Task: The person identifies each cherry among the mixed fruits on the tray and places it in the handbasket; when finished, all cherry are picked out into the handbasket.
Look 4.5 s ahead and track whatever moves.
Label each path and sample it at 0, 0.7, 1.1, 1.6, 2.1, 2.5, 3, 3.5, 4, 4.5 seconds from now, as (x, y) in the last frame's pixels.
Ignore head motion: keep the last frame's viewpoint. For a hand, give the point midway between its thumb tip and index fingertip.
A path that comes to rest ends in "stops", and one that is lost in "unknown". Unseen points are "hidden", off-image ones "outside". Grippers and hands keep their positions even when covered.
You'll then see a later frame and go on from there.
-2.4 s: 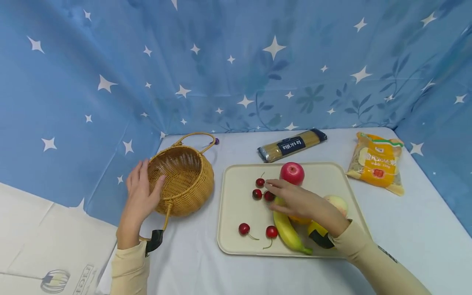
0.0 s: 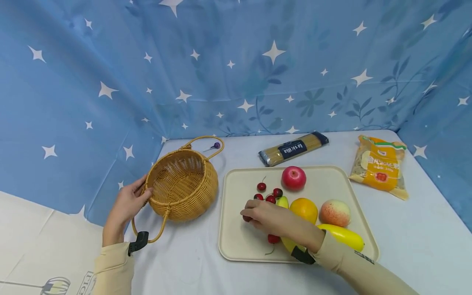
red cherry: (247, 217) (224, 177) (205, 167) (186, 170) (189, 191) hidden hidden hidden hidden hidden
right hand: (250, 222) (224, 182) (206, 172) (186, 175) (185, 184) (183, 182) (182, 179) (185, 167) (196, 160) (230, 171)

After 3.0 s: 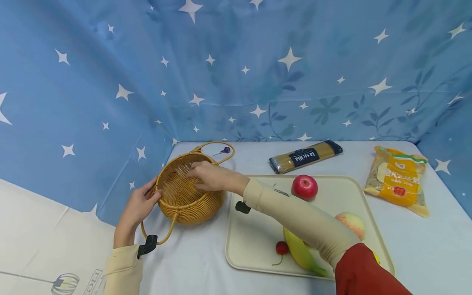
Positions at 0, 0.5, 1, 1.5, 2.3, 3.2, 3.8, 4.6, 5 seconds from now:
dark red cherry: (267, 207) (267, 207) (267, 207) (267, 207) (267, 207) (266, 205) (265, 203) (250, 180) (234, 170)
right hand: (192, 182) (195, 170) (207, 164) (240, 177) (263, 197) (269, 212) (268, 208) (252, 186) (235, 174)

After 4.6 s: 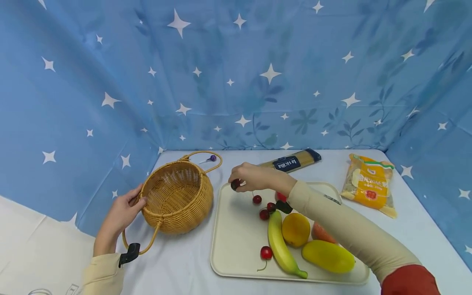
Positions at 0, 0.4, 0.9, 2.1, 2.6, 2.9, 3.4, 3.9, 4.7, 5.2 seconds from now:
dark red cherry: (235, 184) (220, 175) (197, 176) hidden hidden hidden hidden hidden hidden hidden
right hand: (237, 191) (220, 179) (197, 181) (183, 194) (182, 190) (189, 184) (223, 174) (245, 189) (249, 203) (257, 205)

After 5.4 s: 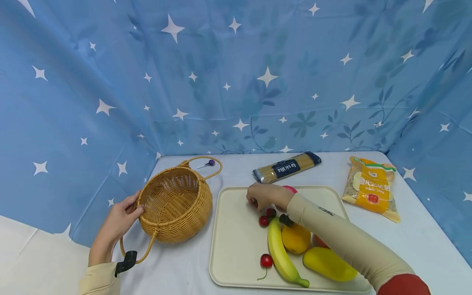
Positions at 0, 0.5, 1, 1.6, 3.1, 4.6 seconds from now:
red cherry: (253, 202) (252, 197) (238, 184) (206, 177) hidden hidden
right hand: (258, 210) (254, 204) (237, 191) (205, 182) (179, 198) (255, 207)

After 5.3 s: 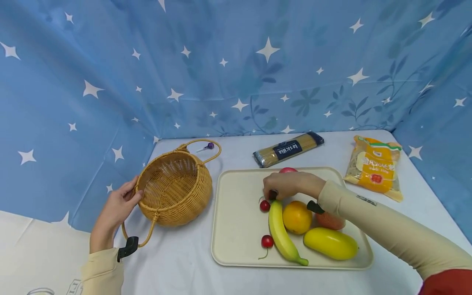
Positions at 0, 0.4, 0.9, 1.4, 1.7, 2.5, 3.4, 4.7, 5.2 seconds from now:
dark red cherry: (272, 195) (273, 196) (272, 196) (267, 190) (257, 181) (211, 168) (176, 178) hidden hidden
right hand: (277, 201) (277, 202) (275, 202) (270, 197) (259, 188) (212, 174) (176, 181) (177, 178) (202, 174)

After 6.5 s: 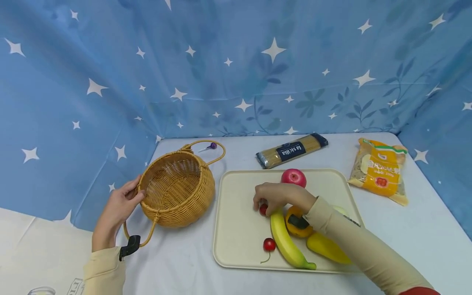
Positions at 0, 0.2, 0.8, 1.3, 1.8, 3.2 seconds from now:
red cherry: (263, 210) (263, 210) (257, 202) (239, 179) (214, 167) hidden
right hand: (265, 215) (266, 216) (259, 208) (241, 185) (215, 172) (179, 185)

